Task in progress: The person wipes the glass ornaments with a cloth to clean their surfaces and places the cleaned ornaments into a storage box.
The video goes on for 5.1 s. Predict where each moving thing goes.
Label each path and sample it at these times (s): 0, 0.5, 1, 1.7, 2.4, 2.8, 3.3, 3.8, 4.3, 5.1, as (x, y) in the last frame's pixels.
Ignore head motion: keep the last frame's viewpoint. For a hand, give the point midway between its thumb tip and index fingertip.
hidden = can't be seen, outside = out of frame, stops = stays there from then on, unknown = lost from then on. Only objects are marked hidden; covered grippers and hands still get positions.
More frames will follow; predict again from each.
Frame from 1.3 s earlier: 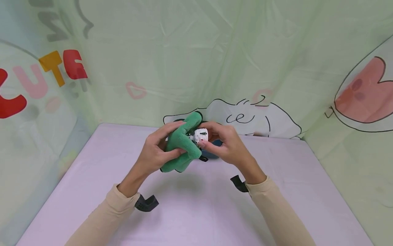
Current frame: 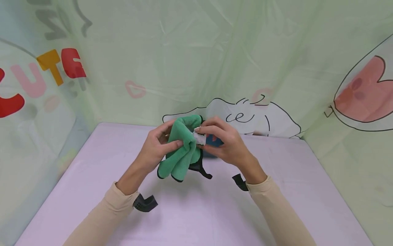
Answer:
left hand: (193, 133) (195, 138) (196, 140) (194, 140) (192, 133) (191, 132) (193, 132) (193, 136) stops

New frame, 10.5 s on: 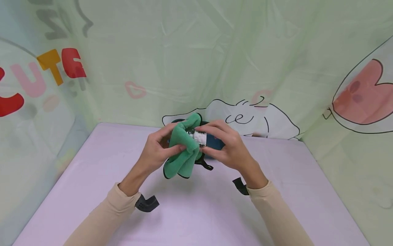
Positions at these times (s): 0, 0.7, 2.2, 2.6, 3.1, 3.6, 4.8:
glass snow globe with white base: (196, 138) (198, 136) (197, 139) (196, 138) (197, 133) (194, 129) (199, 133)
right hand: (207, 140) (209, 138) (205, 141) (205, 139) (210, 132) (205, 133) (204, 134)

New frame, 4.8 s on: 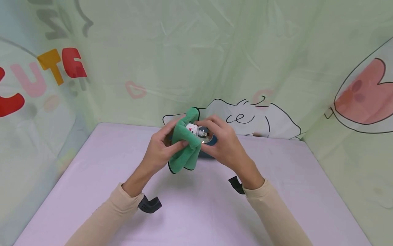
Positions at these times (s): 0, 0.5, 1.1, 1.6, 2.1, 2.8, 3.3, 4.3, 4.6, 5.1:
glass snow globe with white base: (200, 133) (197, 132) (196, 130) (201, 127) (200, 131) (201, 135) (199, 141) (199, 130) stops
right hand: (205, 134) (205, 134) (208, 132) (213, 129) (210, 134) (211, 138) (212, 141) (210, 132) stops

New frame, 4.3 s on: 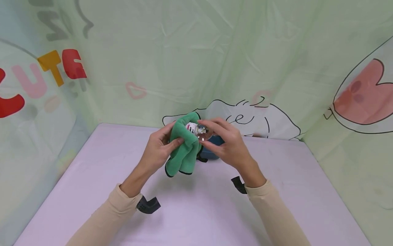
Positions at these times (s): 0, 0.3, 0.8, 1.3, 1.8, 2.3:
green cleaning cloth: (184, 145) (183, 146) (181, 150) (178, 156) (173, 161) (165, 161)
left hand: (193, 131) (192, 131) (192, 135) (192, 141) (187, 145) (178, 146)

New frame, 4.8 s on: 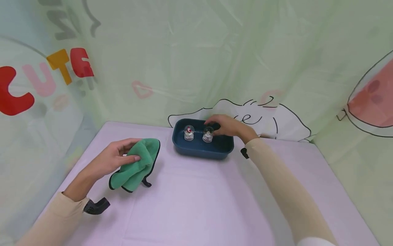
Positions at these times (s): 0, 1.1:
green cleaning cloth: (136, 164) (132, 155)
right hand: (218, 130) (227, 150)

